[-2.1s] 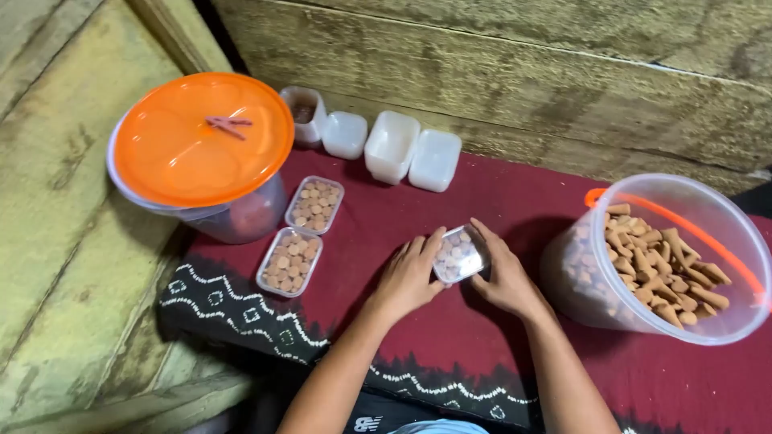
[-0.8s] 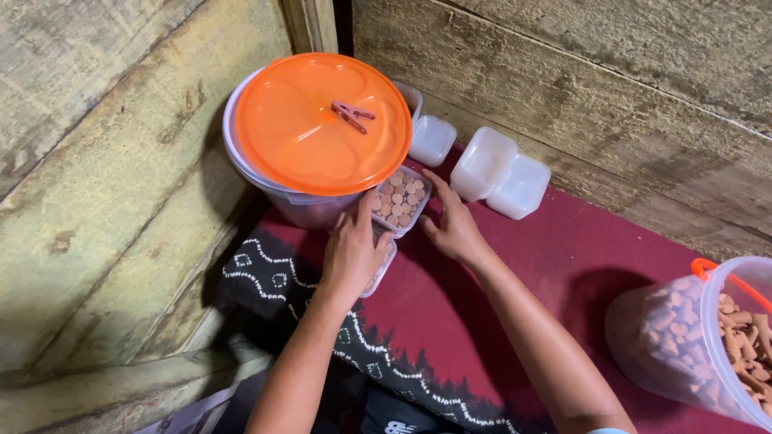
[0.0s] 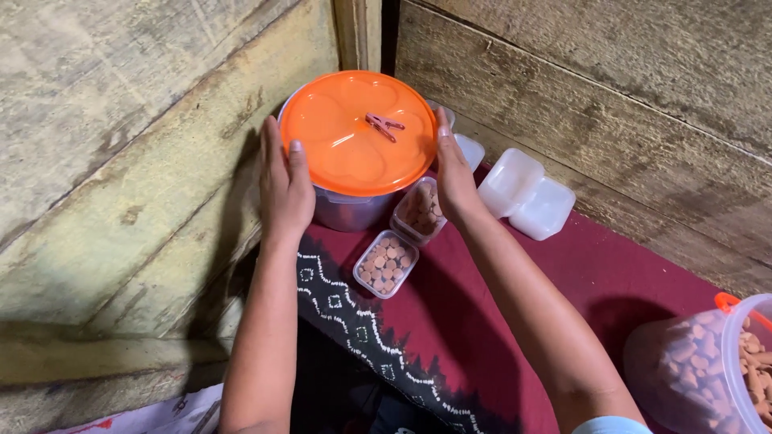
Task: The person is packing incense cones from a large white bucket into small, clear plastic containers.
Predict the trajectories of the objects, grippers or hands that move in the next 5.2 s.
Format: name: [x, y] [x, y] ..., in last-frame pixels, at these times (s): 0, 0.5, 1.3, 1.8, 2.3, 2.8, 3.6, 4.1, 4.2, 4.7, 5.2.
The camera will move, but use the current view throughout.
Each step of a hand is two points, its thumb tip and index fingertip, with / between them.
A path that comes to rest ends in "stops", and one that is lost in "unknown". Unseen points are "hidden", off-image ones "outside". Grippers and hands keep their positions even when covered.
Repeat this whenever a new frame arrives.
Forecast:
plastic bucket with orange lid: [357, 149] [346, 146] [332, 141] [330, 140] [322, 138] stops
small clear open plastic container: [513, 178] [513, 178] [513, 178] [513, 178] [513, 178] [513, 178] [513, 176] [562, 163] [589, 187] [590, 320] [581, 321]
left hand: [293, 142]/[270, 118] [283, 139]/[262, 117] [265, 131]/[253, 113] [253, 132]/[243, 113] [305, 271]/[303, 254] [472, 309]/[470, 269] [519, 211]/[486, 167] [524, 210]/[489, 168] [523, 216]/[488, 168] [568, 269]/[571, 265] [548, 298]/[562, 291]
right hand: [444, 131]/[443, 109] [416, 129]/[424, 101] [401, 118]/[406, 95] [408, 119]/[410, 96] [501, 191]/[502, 161] [545, 227]/[546, 205] [515, 203]/[514, 202] [557, 192]/[555, 191] [575, 222]/[572, 220] [555, 328]/[569, 315] [575, 347]/[632, 299]

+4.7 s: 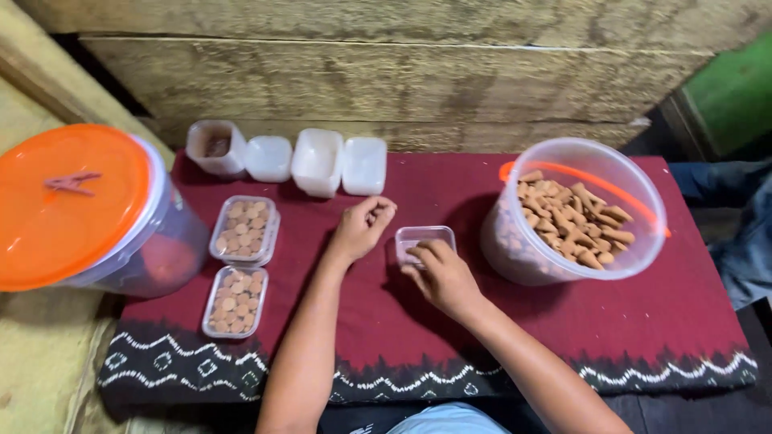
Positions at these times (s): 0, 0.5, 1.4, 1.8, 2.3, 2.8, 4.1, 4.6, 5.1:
small clear open plastic container: [425, 245] [428, 247] [439, 229] [441, 229] [441, 232] [431, 221] [442, 224] [438, 220] [440, 231]
left hand: [392, 211]/[395, 206] [397, 242]/[407, 229] [412, 256]/[426, 204] [421, 257]/[426, 209] [432, 263]/[436, 217] [416, 247]/[419, 205] [422, 248]/[429, 208] [406, 243]/[432, 223] [401, 253]/[437, 228]
right hand: [404, 267]/[409, 250] [433, 271]/[449, 208] [445, 247]/[477, 201] [438, 248]/[451, 213] [420, 260]/[417, 235] [430, 247]/[440, 210] [441, 265]/[435, 229] [475, 228]/[479, 197] [472, 242]/[458, 208]

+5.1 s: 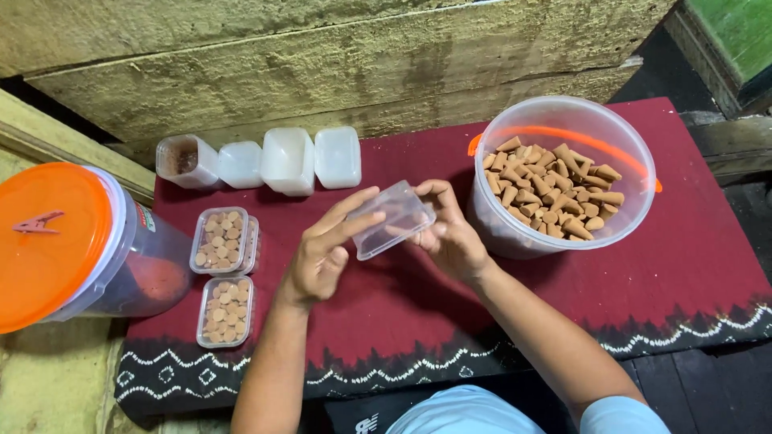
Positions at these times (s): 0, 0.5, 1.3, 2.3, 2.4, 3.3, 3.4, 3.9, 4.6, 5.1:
small clear open plastic container: [391, 219] [400, 235] [395, 244] [405, 227] [407, 224] [407, 267] [409, 264] stops
left hand: [341, 251]/[384, 217] [390, 260]/[399, 217] [353, 208]/[386, 231] [414, 272]/[414, 265] [390, 272]/[387, 271] [386, 260]/[389, 253] [386, 257]/[386, 256] [404, 239]/[393, 219] [376, 208]/[389, 213] [384, 209]/[395, 215]
right hand: [430, 226]/[418, 191] [408, 255]/[404, 201] [428, 244]/[407, 228] [439, 229]/[423, 207] [443, 231]/[429, 203] [427, 220]/[408, 229] [432, 235]/[422, 217] [541, 244]/[535, 247] [514, 185]/[514, 182] [537, 164]/[519, 159]

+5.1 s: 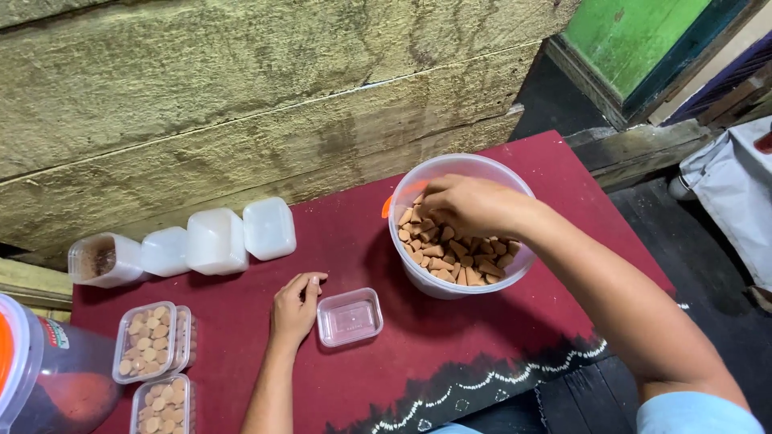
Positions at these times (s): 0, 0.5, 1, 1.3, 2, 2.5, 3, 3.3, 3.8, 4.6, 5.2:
left hand: [315, 277]/[328, 280] [318, 279]/[330, 279] [319, 280]/[330, 279] [319, 281]/[330, 280] [399, 244]/[402, 238] [450, 219]/[453, 197] [440, 231]/[437, 219] [478, 259]/[493, 222] [445, 211]/[445, 206] [451, 250]/[473, 228] [472, 256]/[490, 245]
right hand: [441, 218]/[426, 215] [476, 239]/[484, 239] [436, 214]/[429, 211] [431, 226]/[425, 218] [486, 181]/[487, 175] [487, 176]/[486, 169] [487, 175]/[485, 168] [490, 171]/[486, 164] stops

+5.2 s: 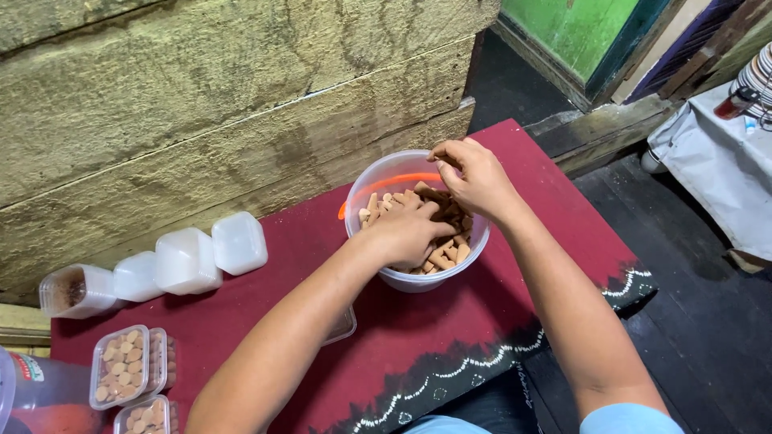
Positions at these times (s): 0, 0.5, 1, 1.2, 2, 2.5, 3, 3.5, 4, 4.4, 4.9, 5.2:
small clear open plastic container: [341, 324] [341, 324] [341, 324] [341, 324] [341, 324] [317, 324] [314, 326] [309, 329] [339, 325] stops
brown incense cone: hidden [415, 229] [406, 189] [304, 205] [281, 317] hidden hidden hidden hidden hidden hidden hidden
brown incense cone: [435, 158] [435, 157] [436, 159] [434, 159] [318, 335] hidden hidden hidden hidden hidden hidden hidden
left hand: [430, 248]/[448, 235] [416, 241]/[417, 229] [411, 202]/[410, 183] [315, 211]/[300, 201] [289, 319]/[288, 312] [301, 326]/[298, 321] [298, 327]/[298, 317] [298, 328]/[293, 317] [313, 285]/[314, 280] [420, 247]/[423, 231] [419, 249]/[431, 246] [421, 250]/[430, 245]
right hand: [438, 164]/[432, 156] [440, 162]/[433, 157] [441, 164]/[435, 157] [442, 167]/[433, 160] [325, 345]/[315, 344] [315, 317]/[316, 317] [305, 316]/[309, 319] [304, 319]/[311, 322] [434, 232]/[433, 229] [456, 189]/[447, 179] [463, 193]/[452, 187] [444, 191]/[439, 181]

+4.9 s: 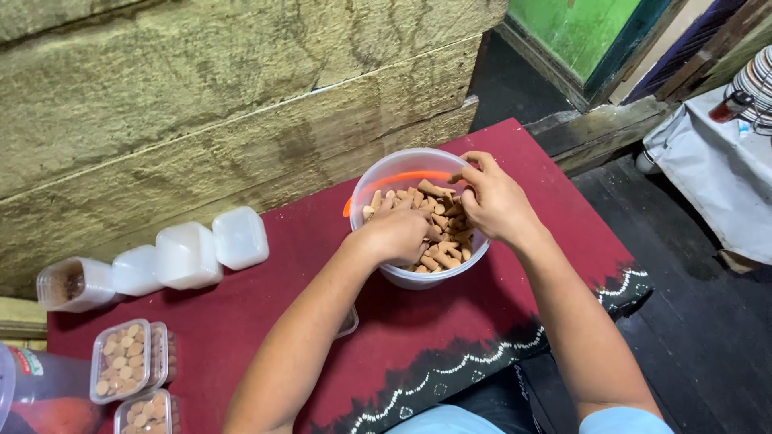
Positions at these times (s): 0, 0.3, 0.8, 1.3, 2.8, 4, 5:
brown incense cone: hidden hidden hidden hidden hidden [400, 176] [313, 184]
left hand: [425, 245]/[436, 242] [426, 246]/[434, 242] [432, 240]/[434, 229] [432, 235]/[434, 226] [441, 222]/[436, 213] [397, 193]/[390, 184] [307, 199]/[303, 194]
right hand: [469, 191]/[458, 185] [450, 189]/[446, 178] [440, 200]/[443, 197] [439, 198]/[443, 198] [476, 173]/[452, 164] [448, 225]/[455, 231] [434, 221]/[434, 207]

